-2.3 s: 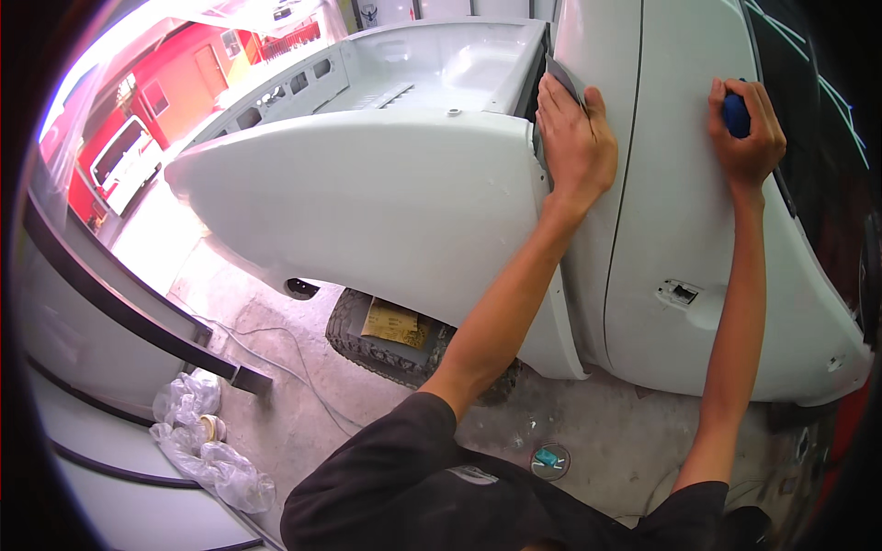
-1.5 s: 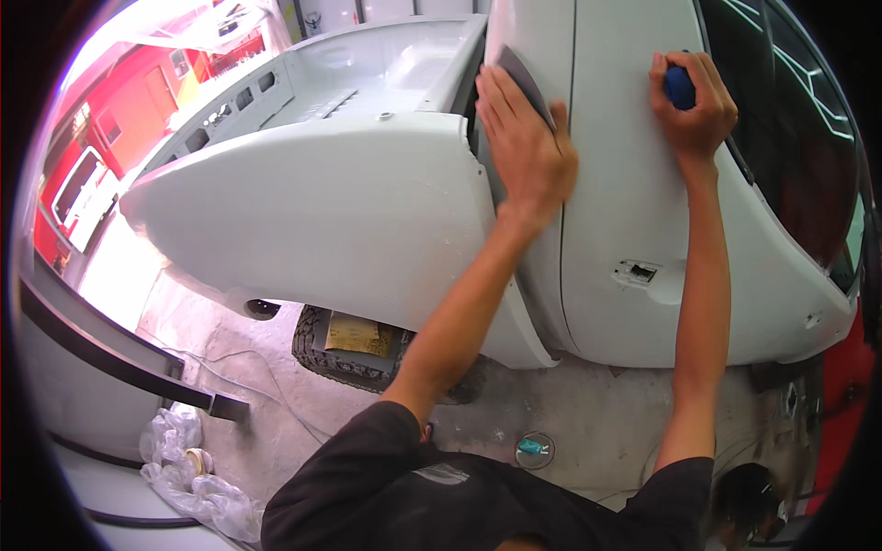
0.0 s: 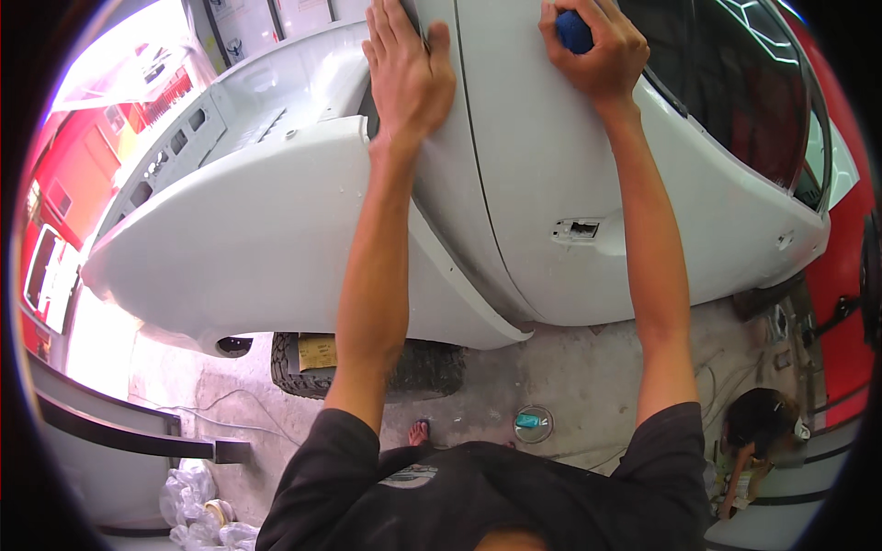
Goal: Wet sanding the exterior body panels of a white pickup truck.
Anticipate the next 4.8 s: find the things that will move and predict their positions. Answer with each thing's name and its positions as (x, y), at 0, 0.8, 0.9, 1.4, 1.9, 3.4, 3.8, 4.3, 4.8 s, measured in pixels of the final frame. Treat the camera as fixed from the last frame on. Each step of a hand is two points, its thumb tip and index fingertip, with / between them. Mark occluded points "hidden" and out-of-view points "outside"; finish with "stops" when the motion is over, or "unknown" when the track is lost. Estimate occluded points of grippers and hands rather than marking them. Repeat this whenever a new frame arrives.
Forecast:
grey sandpaper sheet: (411, 17) (438, 47) (445, 42) outside outside (508, 399) (488, 410) (476, 415) (473, 422)
blue cloth: (573, 32) (573, 39) (575, 39) (570, 39) (570, 42) (434, 130) (422, 110) (408, 87) (506, 222)
left hand: (453, 33)/outside (470, 63)/(405, 26) (482, 72)/(420, 25) outside (457, 22)/outside (496, 410)/(497, 403) (478, 418)/(471, 417) (468, 417)/(462, 414) (465, 425)/(451, 423)
right hand: (556, 9)/(569, 16) (551, 19)/(563, 18) (544, 13)/(560, 20) (544, 15)/(558, 22) (544, 17)/(557, 24) (417, 143)/(409, 125) outside (398, 96)/(402, 91) (504, 224)/(487, 219)

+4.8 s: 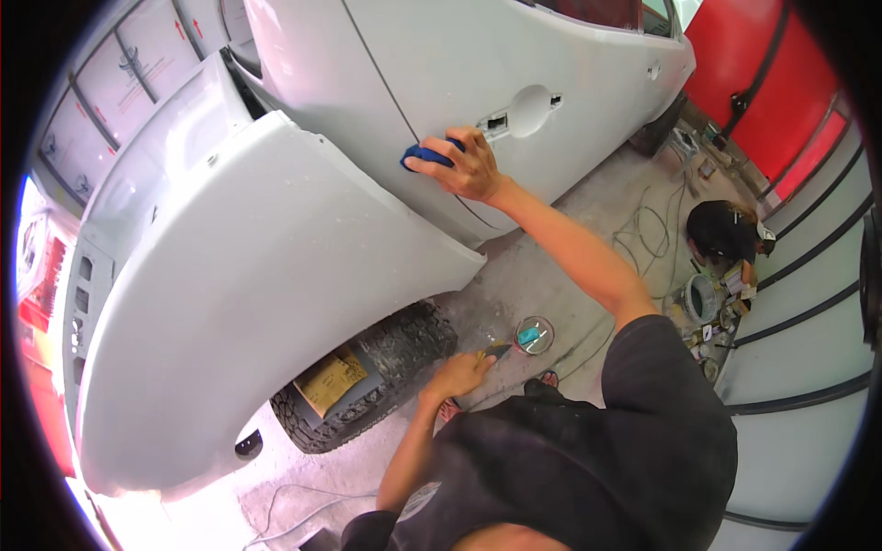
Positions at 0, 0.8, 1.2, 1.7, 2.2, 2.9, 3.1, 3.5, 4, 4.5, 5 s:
grey sandpaper sheet: (496, 351) (493, 349) (513, 339) hidden hidden hidden hidden hidden (209, 20) outside outside
blue cloth: (429, 156) (584, 275) (562, 295) (522, 344) (502, 364) (520, 350) (534, 330) (480, 330) outside outside outside
left hand: (492, 356)/(478, 367) (494, 342)/(495, 348) (508, 334)/(509, 342) (520, 347)/(518, 354) (496, 360)/(492, 367) (504, 349)/(510, 347) (508, 335)/(512, 328) (443, 331)/(441, 312) (262, 23)/(229, 27) unknown
right hand: (425, 160)/(412, 160) (585, 251)/(584, 251) (556, 272)/(550, 280) (531, 329)/(527, 337) (505, 356)/(511, 355) (519, 340)/(517, 341) (522, 330)/(521, 324) (474, 328)/(470, 319) outside unknown

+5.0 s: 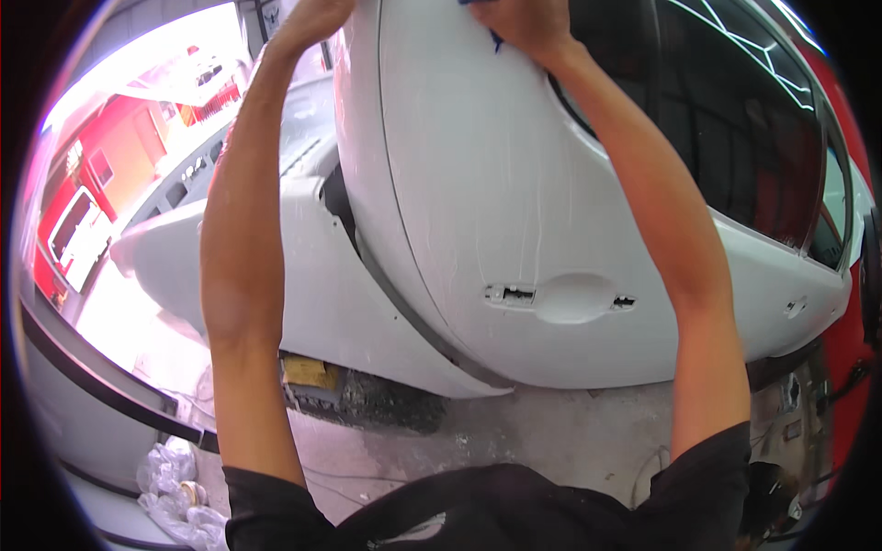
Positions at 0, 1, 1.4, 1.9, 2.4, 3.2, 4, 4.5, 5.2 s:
blue cloth: (482, 11) (505, 4) (493, 6) (499, 5) outside (494, 3) (500, 6) (496, 6) (497, 20)
right hand: outside (494, 2)/outside (489, 5)/outside outside outside outside outside outside (477, 22)/outside

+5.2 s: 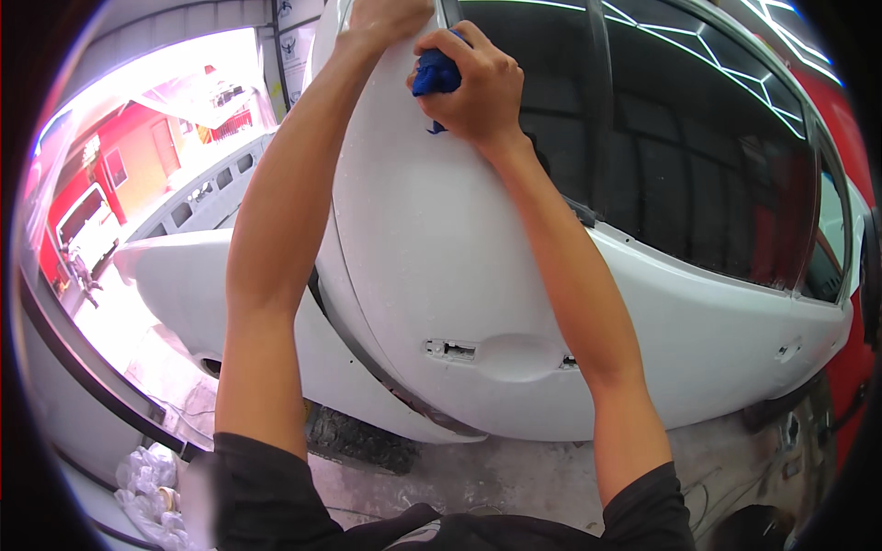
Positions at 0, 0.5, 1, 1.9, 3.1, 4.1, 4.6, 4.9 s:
grey sandpaper sheet: (433, 13) (441, 19) outside outside hidden hidden hidden (433, 26)
blue cloth: (436, 76) (458, 77) (448, 75) (440, 71) (451, 69) (456, 68) (450, 67) (466, 67)
left hand: outside (433, 11)/outside outside outside outside (410, 2)/outside outside (411, 17)/outside
right hand: (419, 79)/(422, 55) (434, 70)/(441, 51) (426, 76)/(436, 54) (431, 75)/(436, 53) (433, 73)/(440, 48) (432, 69)/(442, 48) (433, 64)/(446, 49) (450, 58)/(460, 42)

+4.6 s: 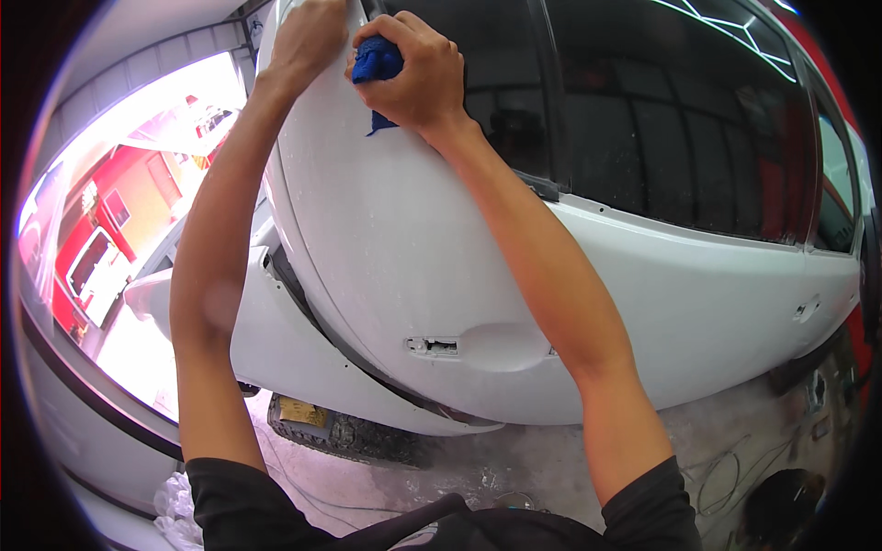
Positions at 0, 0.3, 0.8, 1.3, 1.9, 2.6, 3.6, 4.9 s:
grey sandpaper sheet: hidden (363, 24) hidden hidden hidden hidden (318, 163) (323, 159)
blue cloth: (376, 62) (388, 59) (375, 60) (384, 57) (389, 70) (390, 92) (361, 113) (403, 117)
left hand: (342, 1)/outside (338, 22)/outside (299, 15)/outside (307, 71)/(305, 43) (299, 75)/(296, 68) (301, 118)/(296, 92) (332, 183)/(309, 148) (338, 187)/(315, 152)
right hand: (358, 64)/(367, 46) (371, 54)/(376, 36) (357, 52)/(364, 32) (372, 49)/(378, 32) (371, 48)/(378, 35) (370, 45)/(378, 35) (354, 136)/(345, 96) (371, 54)/(394, 59)

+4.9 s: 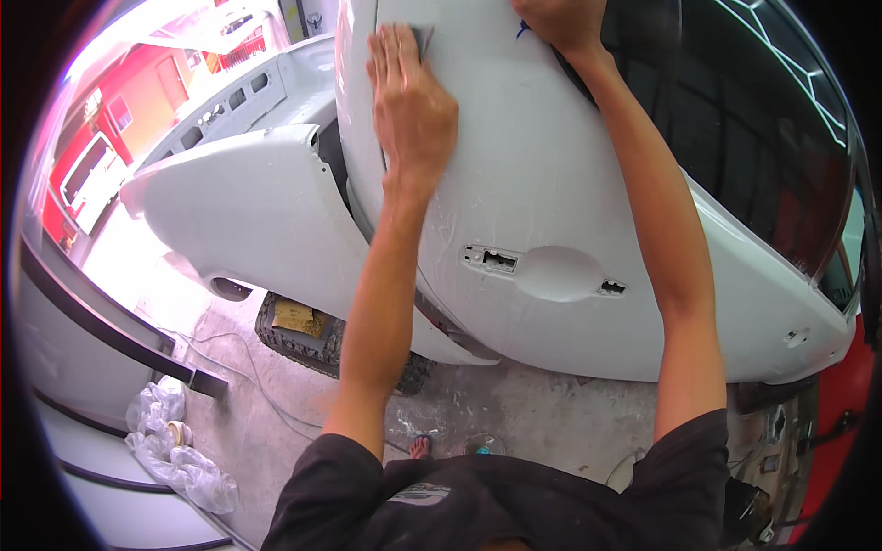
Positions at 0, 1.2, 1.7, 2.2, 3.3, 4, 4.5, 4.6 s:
grey sandpaper sheet: (418, 41) (410, 50) (390, 41) (421, 69) (410, 0) outside outside outside
blue cloth: (524, 26) outside (525, 23) (531, 26) outside outside outside outside
left hand: (426, 74)/(409, 33) (405, 65)/(378, 32) (391, 60)/(390, 25) (408, 92)/(411, 49) (401, 26)/outside (392, 5)/outside (408, 18)/outside outside

